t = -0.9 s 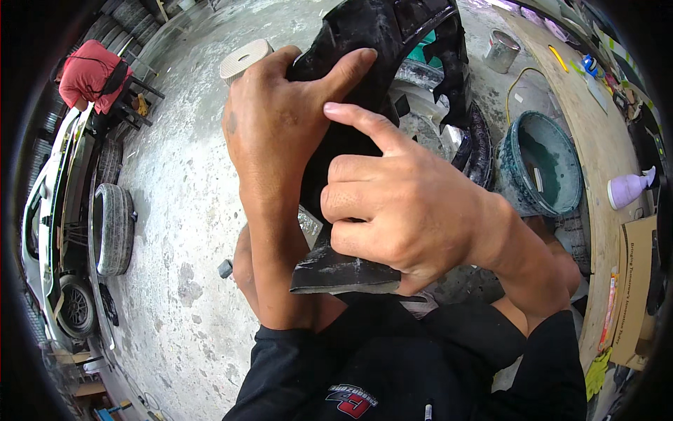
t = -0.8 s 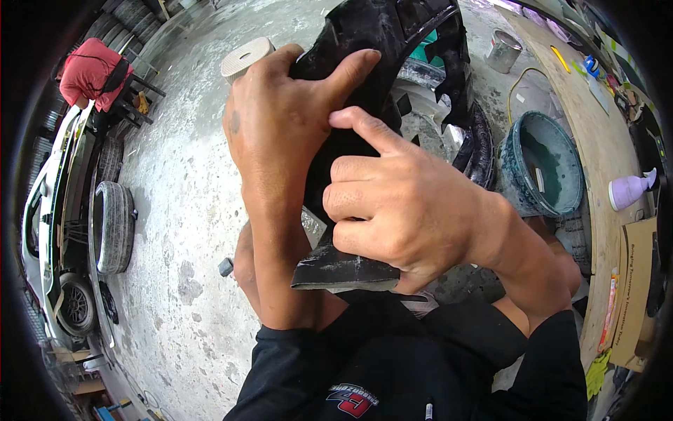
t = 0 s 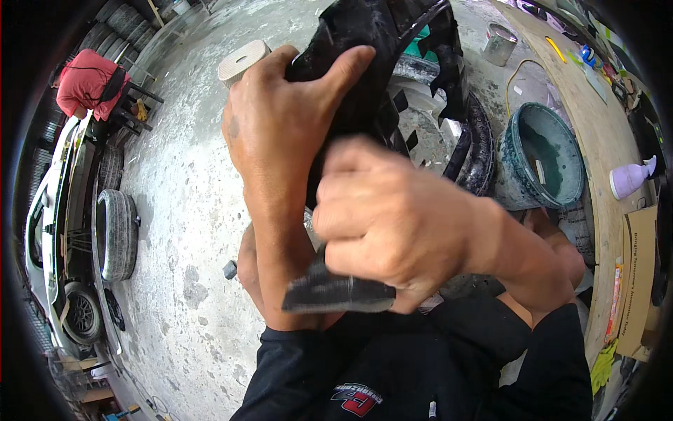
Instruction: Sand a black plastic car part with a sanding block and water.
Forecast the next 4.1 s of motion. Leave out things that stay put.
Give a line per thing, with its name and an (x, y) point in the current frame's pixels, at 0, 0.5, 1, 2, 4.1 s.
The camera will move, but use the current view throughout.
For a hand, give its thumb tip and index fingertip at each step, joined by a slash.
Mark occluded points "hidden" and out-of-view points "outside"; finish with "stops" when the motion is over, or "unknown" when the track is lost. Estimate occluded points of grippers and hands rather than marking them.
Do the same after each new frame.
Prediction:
black plastic car bumper part: (365, 84) (365, 84) (371, 82) (374, 74) (353, 159)
dark sandpaper-wrapped sanding block: (334, 290) (328, 294) (333, 287) (356, 281) hidden
left hand: (364, 63)/(294, 72) (310, 94)/(313, 59) (322, 89)/(325, 58) (339, 76)/(318, 55) (354, 46)/(303, 50)
right hand: (359, 302)/(362, 270) (343, 289)/(360, 254) (351, 283)/(367, 247) (355, 279)/(388, 247) (461, 203)/(438, 186)

